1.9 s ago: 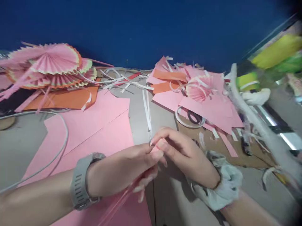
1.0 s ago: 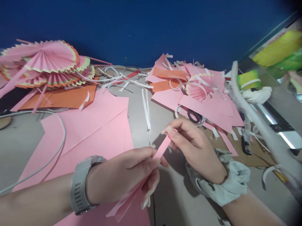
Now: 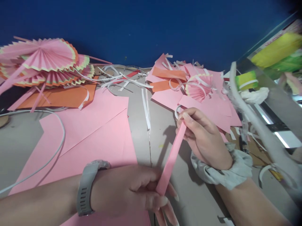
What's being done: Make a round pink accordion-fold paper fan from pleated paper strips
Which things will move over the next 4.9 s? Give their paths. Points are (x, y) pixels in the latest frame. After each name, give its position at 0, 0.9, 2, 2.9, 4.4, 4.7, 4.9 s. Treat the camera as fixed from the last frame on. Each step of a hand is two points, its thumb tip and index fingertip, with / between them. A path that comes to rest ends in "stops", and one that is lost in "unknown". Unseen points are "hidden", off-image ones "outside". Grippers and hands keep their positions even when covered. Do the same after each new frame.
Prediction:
pleated pink paper strip with yellow ends: (172, 158) (163, 144) (163, 143) (163, 149) (157, 150) (153, 153) (150, 151)
left hand: (170, 193)/(173, 203) (154, 152)/(158, 171) (159, 157)/(161, 172) (157, 161)/(157, 176) (153, 148)/(153, 154) (155, 141)/(151, 159) (152, 138)/(148, 159)
right hand: (183, 114)/(184, 121) (191, 111)/(188, 115) (156, 144)/(157, 155) (187, 111)/(196, 124) (160, 160)/(158, 159) (159, 157)/(151, 150) (157, 155)/(149, 146)

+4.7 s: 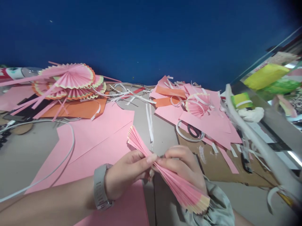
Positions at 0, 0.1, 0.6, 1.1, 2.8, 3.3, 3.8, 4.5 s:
pleated pink paper strip with yellow ends: (157, 164) (154, 162) (151, 158) (145, 157) (151, 161) (149, 170) (155, 165) (163, 166)
left hand: (158, 153)/(154, 170) (156, 150)/(151, 170) (147, 143)/(142, 165) (138, 136)/(143, 133) (144, 135)/(151, 139) (152, 144)/(152, 152) (146, 139)/(152, 153) (151, 146)/(164, 157)
right hand: (162, 169)/(155, 161) (160, 166)/(153, 158) (158, 172)/(154, 157) (161, 180)/(156, 180) unknown

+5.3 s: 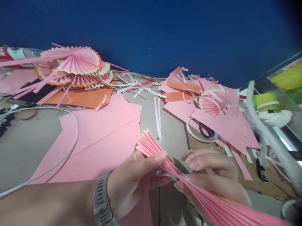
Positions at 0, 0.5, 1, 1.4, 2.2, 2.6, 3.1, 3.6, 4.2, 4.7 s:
pleated pink paper strip with yellow ends: (179, 176) (173, 162) (157, 146) (157, 150) (155, 142) (161, 145) (161, 147) (160, 146) stops
left hand: (165, 153)/(176, 155) (163, 149)/(170, 151) (159, 139)/(162, 142) (164, 146)/(160, 146) (156, 137)/(160, 142) (160, 143)/(162, 148) (159, 143)/(156, 162) (159, 143)/(154, 158) (168, 147)/(157, 159) (163, 141)/(154, 165)

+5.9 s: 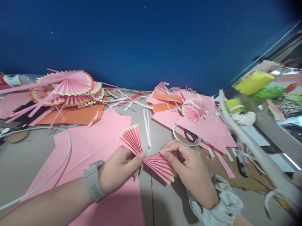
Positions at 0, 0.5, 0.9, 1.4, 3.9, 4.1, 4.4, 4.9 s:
pleated pink paper strip with yellow ends: (144, 159) (144, 159) (136, 144) (149, 160) (155, 169) (154, 171) (152, 175) (151, 185)
left hand: (147, 153)/(139, 178) (147, 153)/(138, 178) (137, 136)/(135, 160) (151, 157)/(147, 172) (158, 195)/(150, 200) (157, 199)/(147, 201) (158, 210)/(149, 202) (161, 223)/(146, 215)
right hand: (165, 152)/(165, 157) (164, 149)/(166, 156) (171, 188)/(180, 125) (161, 158)/(168, 131) unknown

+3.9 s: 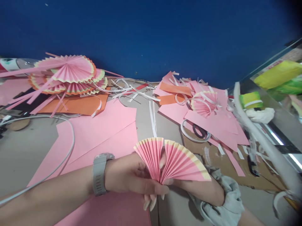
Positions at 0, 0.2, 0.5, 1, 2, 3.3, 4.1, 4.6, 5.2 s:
pleated pink paper strip with yellow ends: (164, 164) (163, 166) (160, 171) (159, 180) (156, 180) (157, 177) (156, 177) (156, 178) (157, 169)
left hand: (169, 192)/(158, 196) (166, 195)/(154, 196) (167, 207)/(157, 197) (170, 219)/(153, 209) (169, 222)/(152, 218) (165, 210)/outside (166, 206)/(150, 217) (170, 206)/(155, 218) (171, 183)/(149, 208)

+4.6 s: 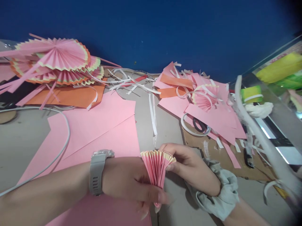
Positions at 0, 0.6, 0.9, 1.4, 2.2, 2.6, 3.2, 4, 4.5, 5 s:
pleated pink paper strip with yellow ends: (157, 172) (158, 163) (164, 175) (166, 178) (164, 177) (164, 175) (161, 164) (170, 154) (167, 154) (164, 158)
left hand: (171, 200)/(156, 211) (173, 177)/(150, 202) (172, 203)/(138, 203) (172, 205)/(137, 200) (171, 205)/(136, 201) (170, 196)/(149, 209) (172, 167)/(162, 178) (162, 165)/(162, 149) (155, 159)/(161, 156) (154, 159)/(161, 156)
right hand: (163, 163)/(165, 167) (164, 162)/(158, 127) (170, 195)/(153, 146) (181, 202)/(165, 158) (177, 195)/(168, 149) (172, 183)/(169, 141) (164, 171)/(164, 141) (182, 155)/(199, 141) (180, 155)/(198, 141) (174, 160)/(190, 144)

